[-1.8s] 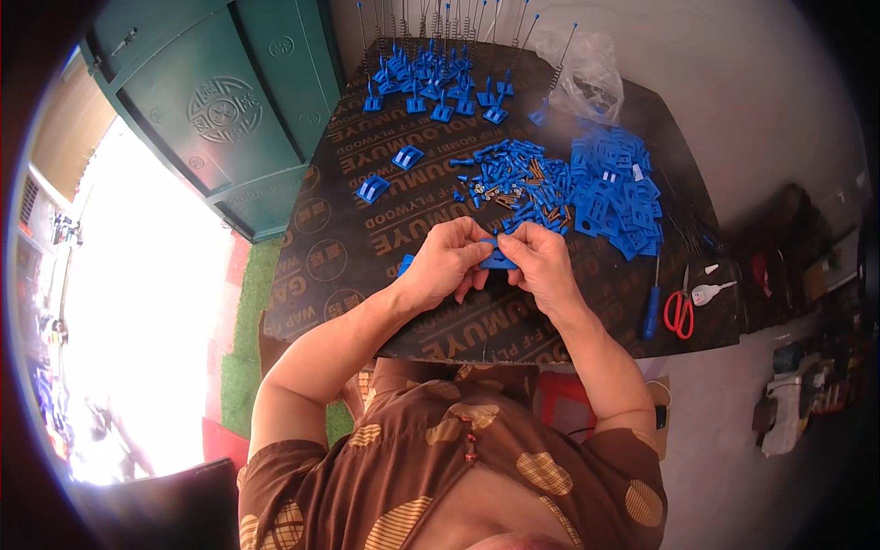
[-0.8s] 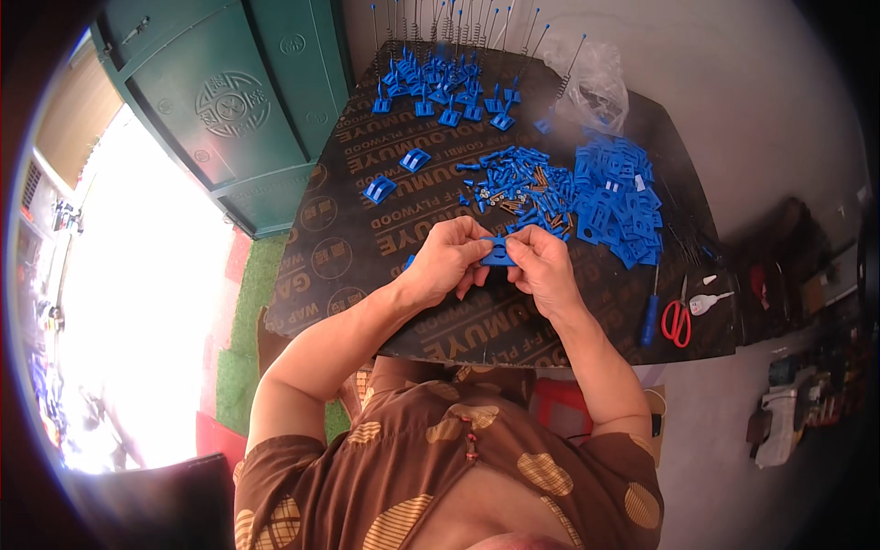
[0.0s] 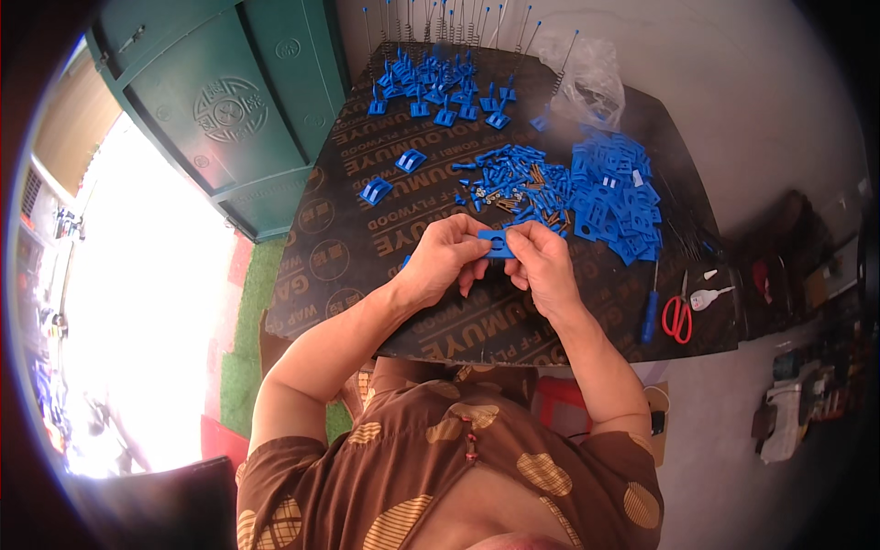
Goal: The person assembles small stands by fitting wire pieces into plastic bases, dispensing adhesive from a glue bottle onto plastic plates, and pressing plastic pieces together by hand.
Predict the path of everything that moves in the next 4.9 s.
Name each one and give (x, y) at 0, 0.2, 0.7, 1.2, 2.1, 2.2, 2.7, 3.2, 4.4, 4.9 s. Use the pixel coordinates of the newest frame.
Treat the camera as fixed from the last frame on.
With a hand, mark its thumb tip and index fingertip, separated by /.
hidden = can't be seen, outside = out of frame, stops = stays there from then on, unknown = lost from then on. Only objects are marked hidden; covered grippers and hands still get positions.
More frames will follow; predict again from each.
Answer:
blue plastic base plate: (496, 245) (493, 240) (493, 238) (493, 235) (376, 212) (378, 218) (392, 239) stops
thin metal wire pin: hidden hidden hidden (492, 259) (496, 253) (495, 254) (493, 255) (494, 253) (496, 246) (502, 244)
left hand: (489, 241)/(489, 239) (485, 237)/(486, 237) (484, 236)/(485, 233) (482, 230)/(484, 225) (365, 221)/(360, 205) (368, 230)/(368, 214) (378, 253)/(383, 236) (374, 198)/(374, 187) outside outside

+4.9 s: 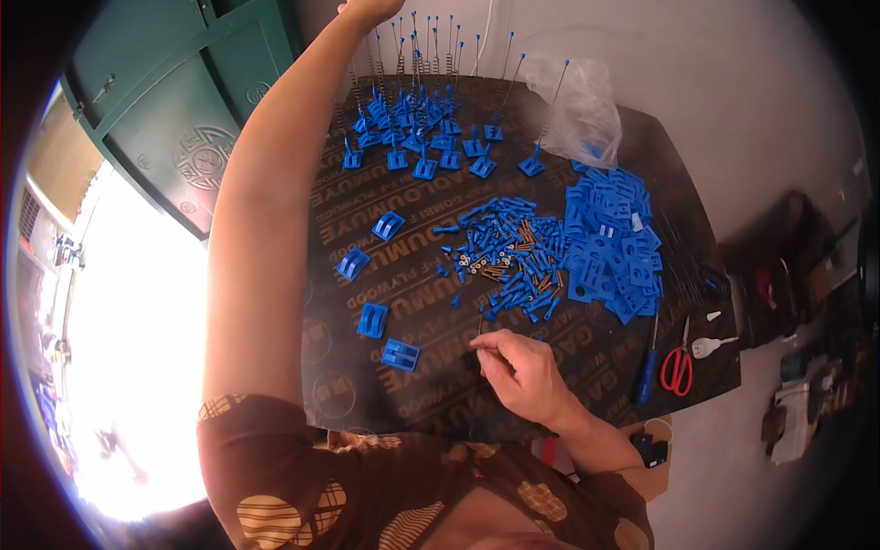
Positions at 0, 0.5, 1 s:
left hand: outside/(384, 3) (390, 18)/(372, 33) (397, 21)/(372, 42)

